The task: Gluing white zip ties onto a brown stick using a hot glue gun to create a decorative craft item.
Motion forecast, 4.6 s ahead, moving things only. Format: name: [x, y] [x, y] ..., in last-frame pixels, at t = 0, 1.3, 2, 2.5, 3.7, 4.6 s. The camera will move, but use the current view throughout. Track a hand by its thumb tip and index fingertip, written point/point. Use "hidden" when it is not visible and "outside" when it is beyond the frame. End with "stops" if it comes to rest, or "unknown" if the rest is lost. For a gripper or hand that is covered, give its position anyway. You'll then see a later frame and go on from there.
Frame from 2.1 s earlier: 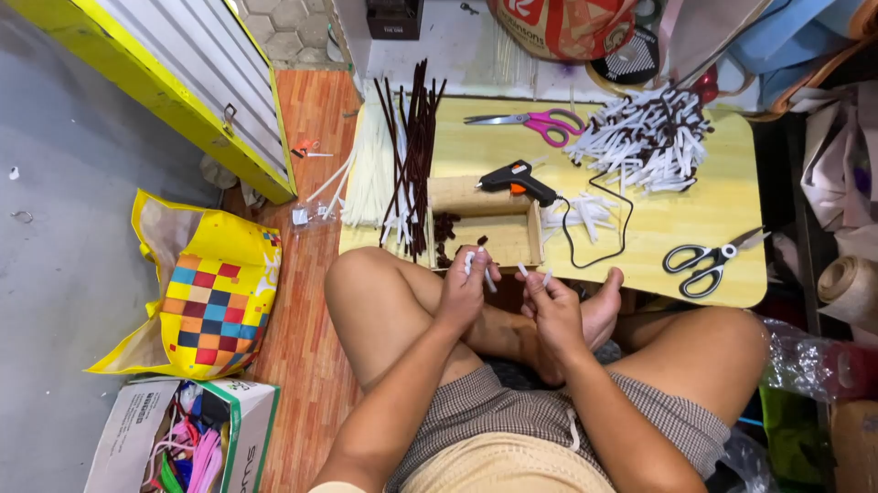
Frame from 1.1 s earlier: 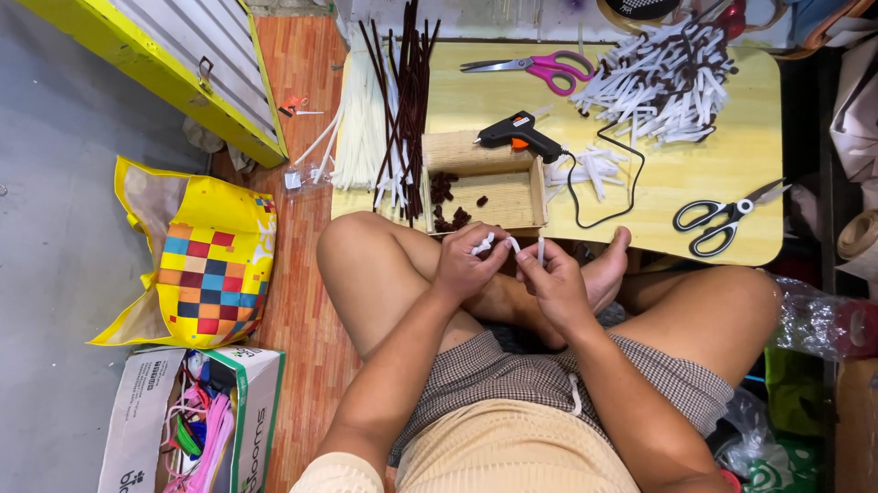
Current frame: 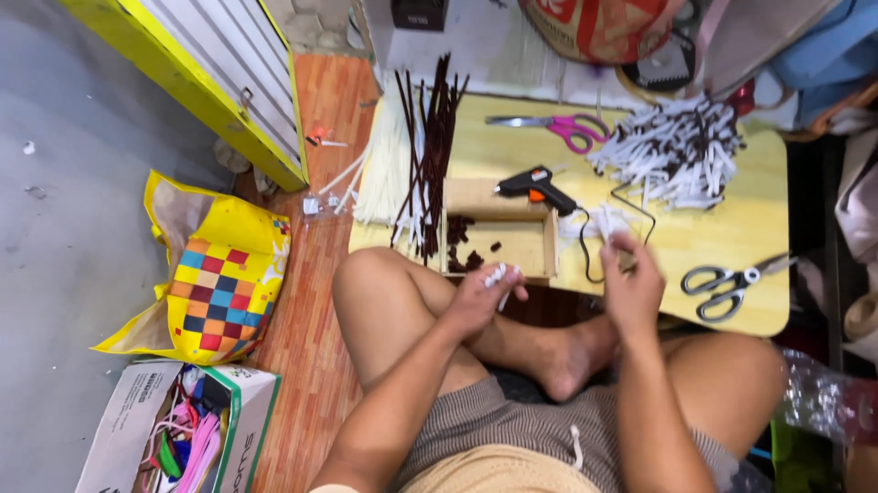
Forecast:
bunch of short white pipe cleaners: [497, 277] [539, 262] [548, 273] [557, 289] [553, 298] [495, 241]
short white pipe cleaner piece: [605, 227] hidden hidden hidden hidden [622, 213]
left hand: [517, 271]/[525, 281] [559, 266]/[558, 282] [567, 278]/[561, 297] [569, 291]/[563, 313] [567, 299]/[555, 315] [503, 241]/[500, 266]
right hand: [606, 251]/[616, 238] [552, 252]/[546, 248] [560, 265]/[560, 265] [572, 278]/[571, 278] [546, 286]/[542, 283] [599, 211]/[610, 191]

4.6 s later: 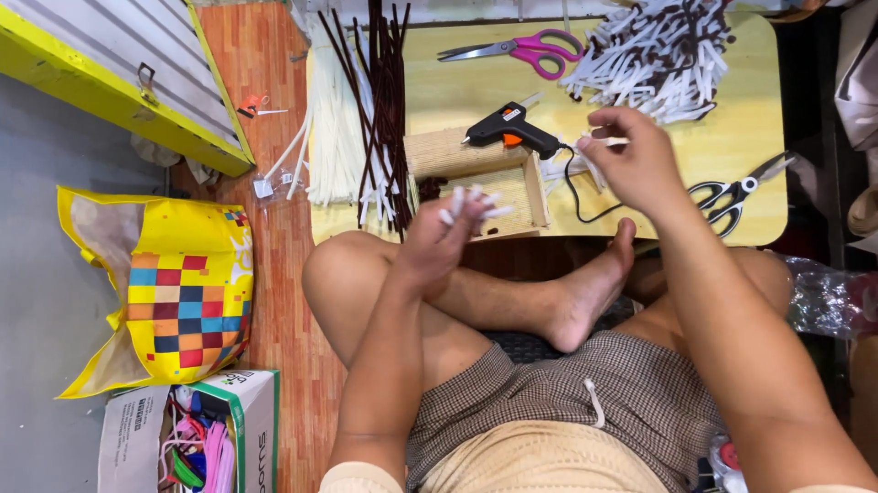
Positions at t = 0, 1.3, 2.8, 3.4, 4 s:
black and orange hot glue gun: [512, 126] [579, 172] stops
bunch of short white pipe cleaners: [471, 205] [456, 184] [463, 192] [478, 205] [479, 205]
left hand: [480, 204]/[481, 232] [457, 179]/[472, 186] [467, 190]/[483, 198] [488, 206]/[477, 225] [488, 208]/[483, 225]
right hand: [583, 143]/[593, 117] [560, 197]/[585, 193] [575, 190]/[602, 188] [577, 201]/[596, 193] [581, 203]/[602, 199]

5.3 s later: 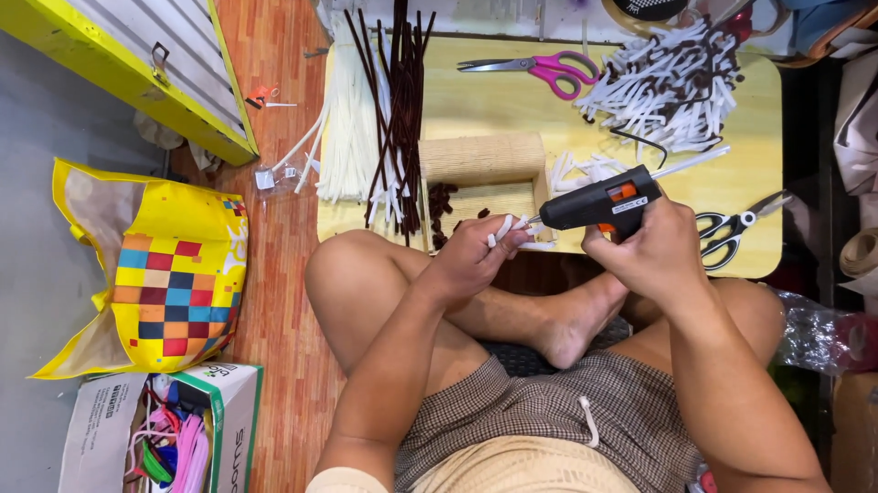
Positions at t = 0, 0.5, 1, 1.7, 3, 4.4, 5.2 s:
black and orange hot glue gun: [604, 203] [604, 199] [604, 209] [598, 204] [589, 221] [527, 147] [525, 139]
bunch of short white pipe cleaners: [513, 231] [515, 234] [522, 239] [523, 243] [527, 254] [446, 189] [433, 177]
left hand: [523, 230]/[515, 253] [525, 231]/[515, 257] [535, 243]/[526, 257] [536, 238]/[517, 263] [538, 259]/[547, 260] [447, 182]/[467, 201] [438, 172]/[458, 185]
right hand: [594, 231]/[623, 226] [595, 224]/[625, 219] [597, 237]/[619, 232] [593, 230]/[628, 222] [593, 245]/[626, 235] [532, 180]/[554, 159] [523, 171]/[558, 130]

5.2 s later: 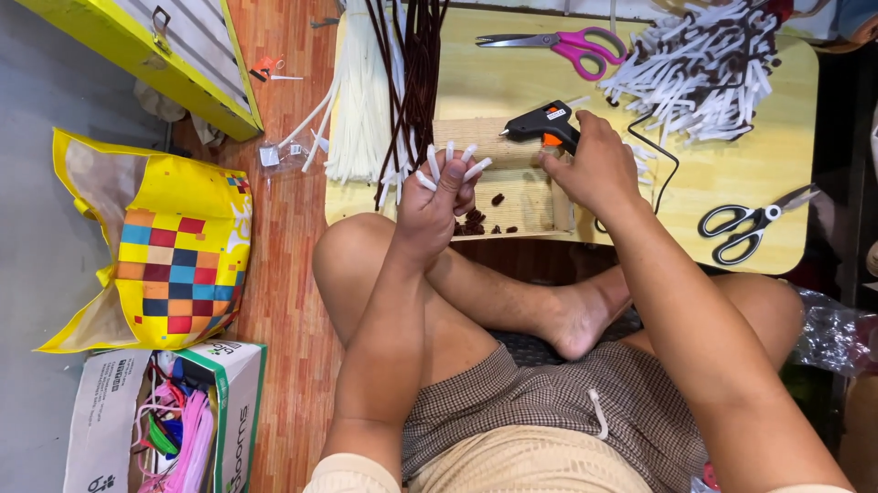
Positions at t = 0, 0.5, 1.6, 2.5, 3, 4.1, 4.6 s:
bunch of short white pipe cleaners: [450, 163] [435, 161] [452, 160] [489, 177] [491, 182] [466, 172] [462, 169]
small brown pipe cleaner piece: hidden hidden hidden [582, 194] [544, 184] [509, 165] [504, 161]
left hand: [456, 158]/[477, 172] [443, 156]/[467, 167] [456, 158]/[475, 167] [491, 174]/[506, 184] [496, 178]/[509, 181] [473, 168]/[487, 170] [471, 163]/[482, 163]
right hand: [542, 158]/[581, 115] [504, 238]/[494, 250] [503, 201]/[510, 203] [587, 202]/[594, 185] [558, 179]/[557, 174] [536, 174]/[550, 146] [478, 218]/[475, 212]

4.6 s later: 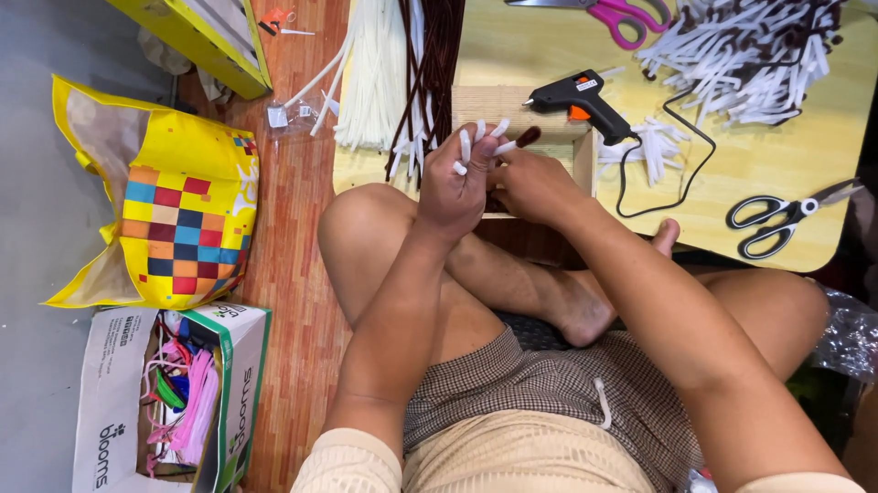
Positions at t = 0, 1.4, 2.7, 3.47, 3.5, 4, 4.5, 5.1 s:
bunch of short white pipe cleaners: [481, 142] [498, 147] [516, 162] [497, 151] stops
small brown pipe cleaner piece: [528, 136] [544, 143] hidden [546, 151] stops
small brown pipe cleaner piece: hidden [599, 137] [545, 148] [525, 131] stops
left hand: [492, 136]/[504, 137] [506, 142]/[518, 146] [529, 162]/[534, 162] [507, 149]/[516, 148] stops
right hand: [492, 194]/[490, 188] [614, 131]/[616, 117] [548, 137]/[549, 118] [524, 179]/[521, 174] [524, 179]/[521, 174] [533, 172]/[539, 157] [552, 154]/[553, 148] [545, 162]/[546, 148]

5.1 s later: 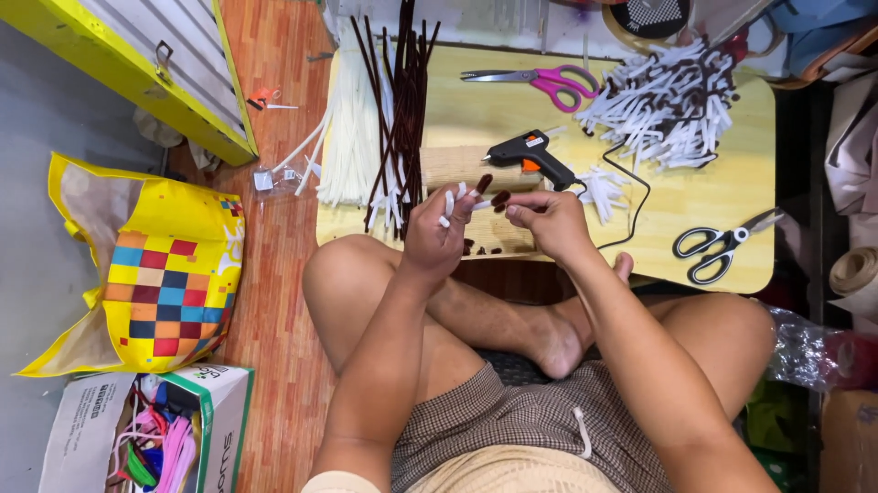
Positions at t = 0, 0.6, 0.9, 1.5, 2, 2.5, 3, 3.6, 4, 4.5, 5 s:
bunch of short white pipe cleaners: [461, 201] [471, 206] [481, 214] [486, 216] [485, 218] [484, 222] [467, 203] [475, 208] [488, 218] [492, 226] [488, 230]
small brown pipe cleaner piece: [501, 199] [512, 205] [523, 215] [529, 221] [521, 213] [514, 206] [507, 199] [514, 210] hidden hidden hidden
small brown pipe cleaner piece: [483, 183] [496, 191] [508, 199] hidden hidden hidden [490, 183] [501, 194] hidden hidden hidden
small brown pipe cleaner piece: [499, 208] [554, 167] [526, 186] [503, 200] [497, 206] [497, 200] [470, 182] [482, 189] hidden hidden hidden
left hand: [469, 196]/[479, 199] [485, 200]/[491, 204] [494, 207]/[496, 212] [498, 212]/[501, 219] [500, 211]/[498, 219] [502, 211]/[500, 222] [474, 198]/[474, 211] [485, 203]/[484, 219] [499, 215]/[498, 223] [504, 220]/[508, 218] [498, 220]/[496, 228]
right hand: [506, 207]/[506, 195] [559, 174]/[568, 158] [520, 199]/[528, 164] [506, 198]/[504, 193] [497, 204]/[499, 194] [496, 210]/[501, 168] [507, 202]/[503, 195] [534, 160]/[525, 148] [507, 213]/[504, 209] [504, 218]/[502, 214] [501, 225]/[495, 208]

